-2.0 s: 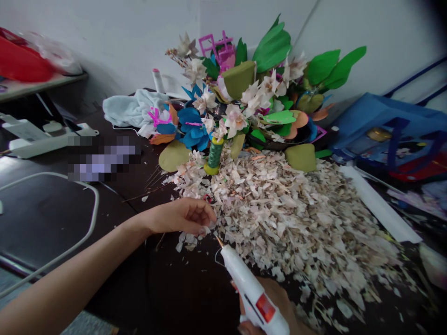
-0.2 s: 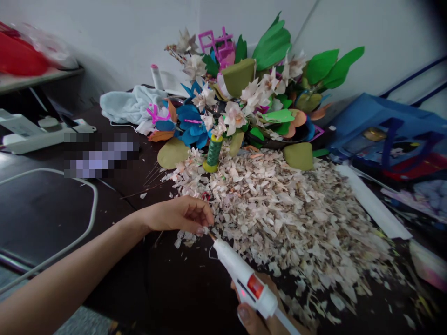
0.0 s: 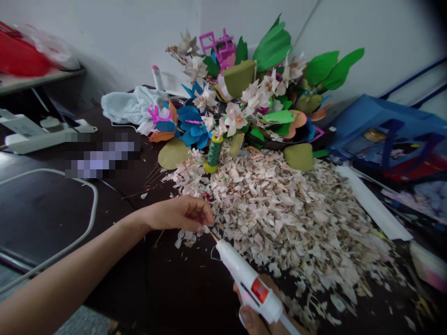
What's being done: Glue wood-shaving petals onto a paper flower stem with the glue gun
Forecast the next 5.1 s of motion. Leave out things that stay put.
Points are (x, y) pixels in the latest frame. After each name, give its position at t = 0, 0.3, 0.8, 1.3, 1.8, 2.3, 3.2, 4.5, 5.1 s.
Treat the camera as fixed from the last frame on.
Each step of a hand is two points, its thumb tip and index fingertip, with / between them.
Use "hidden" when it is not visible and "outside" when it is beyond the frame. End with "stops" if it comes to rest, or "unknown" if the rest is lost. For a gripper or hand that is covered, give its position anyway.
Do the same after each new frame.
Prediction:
white hot glue gun: (248, 282) (243, 279) (244, 282) (245, 282) (231, 284) (227, 279) stops
pale wood-shaving petal: (207, 229) (206, 229) (205, 230) (205, 231) (199, 220) (201, 213) hidden (195, 209) (197, 205)
left hand: (207, 235)/(213, 227) (207, 235)/(213, 227) (206, 236)/(213, 226) (205, 237)/(213, 227) (200, 225)/(208, 216) (197, 224)/(208, 211) (195, 225)/(209, 208) (194, 219)/(208, 196) (194, 210)/(204, 192)
right hand: (236, 299)/(234, 314) (231, 307)/(229, 302) (229, 309)/(226, 294) (234, 310)/(231, 291) (227, 310)/(232, 303) (252, 259)/(240, 254) (202, 220)/(199, 223) (202, 216)/(203, 222) (202, 206)/(202, 211)

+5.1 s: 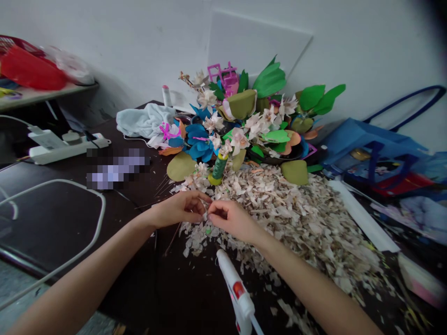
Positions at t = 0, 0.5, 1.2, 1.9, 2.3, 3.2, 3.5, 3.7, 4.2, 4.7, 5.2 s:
flower stem with pale blossoms: (196, 180) (196, 180) (197, 180) (179, 159) (178, 157) (206, 163) (206, 166) (207, 167) stops
pale wood-shaving petal: (206, 216) (205, 215) (211, 207) (205, 177) (202, 172) (190, 172) (191, 177) (193, 179) stops
left hand: (204, 221)/(212, 204) (201, 223)/(211, 205) (180, 195)/(179, 195) (189, 185)/(186, 182) (189, 183)/(187, 178) (184, 184)/(187, 186) (187, 186)/(190, 188) (187, 187)/(190, 189) stops
right hand: (210, 217)/(211, 222) (210, 220)/(209, 223) (214, 206)/(215, 210) (207, 176)/(208, 183) (205, 173)/(205, 177) (200, 170)/(194, 178) (198, 169)/(198, 181) (199, 171)/(200, 182) (202, 175)/(202, 184) (204, 178)/(203, 184) (207, 179)/(200, 185)

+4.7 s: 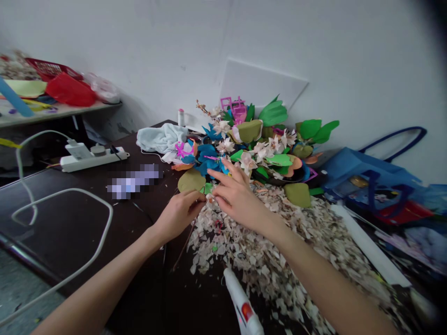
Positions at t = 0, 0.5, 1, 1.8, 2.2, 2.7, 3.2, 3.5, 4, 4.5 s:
flower stem with pale blossoms: (221, 187) (220, 187) (220, 187) (209, 177) (205, 175) (203, 174) (197, 169) (193, 166) (198, 177) (203, 183)
left hand: (203, 204)/(206, 205) (203, 204)/(206, 206) (203, 204)/(206, 206) (201, 197)/(200, 196) (199, 197)/(199, 195) (200, 195)/(197, 195) (195, 191)/(191, 190) (190, 187)/(187, 186) (186, 191)/(184, 194) (187, 195)/(184, 197)
right hand: (218, 195)/(216, 201) (221, 196)/(213, 201) (221, 197)/(212, 201) (206, 202)/(208, 201) (196, 196)/(203, 201) (219, 195)/(223, 197) (235, 211)/(238, 213) (259, 224)/(260, 228) (266, 234)/(256, 233) (264, 239)/(251, 236)

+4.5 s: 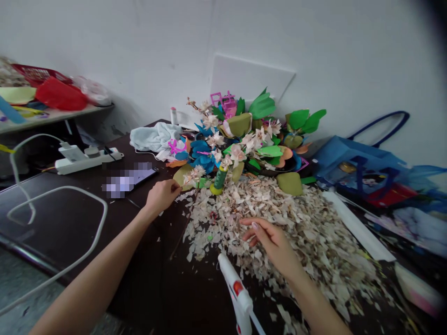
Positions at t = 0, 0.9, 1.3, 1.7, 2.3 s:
right hand: (253, 224)/(242, 223) (253, 226)/(254, 231) (253, 226)/(250, 223) (256, 224)/(260, 236) (255, 226)/(246, 217)

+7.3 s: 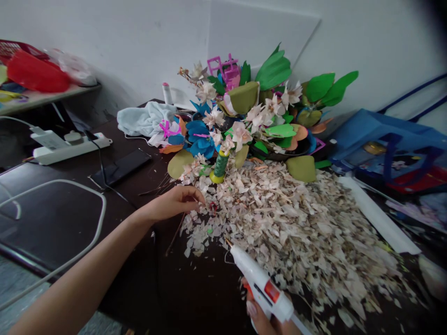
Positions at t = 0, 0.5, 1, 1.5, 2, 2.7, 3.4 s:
white hot glue gun: hidden hidden (262, 283) (260, 284) (259, 284) (257, 284) (247, 282)
pale wood-shaving petal: (203, 208) (202, 213) (208, 227) (213, 229) (214, 229) (215, 231) (207, 217)
left hand: (203, 207)/(205, 207) (205, 213)/(205, 215) (208, 231)/(212, 228) (214, 229)/(216, 229) (215, 229)/(216, 227) (213, 233)/(218, 226) (207, 218)/(210, 215)

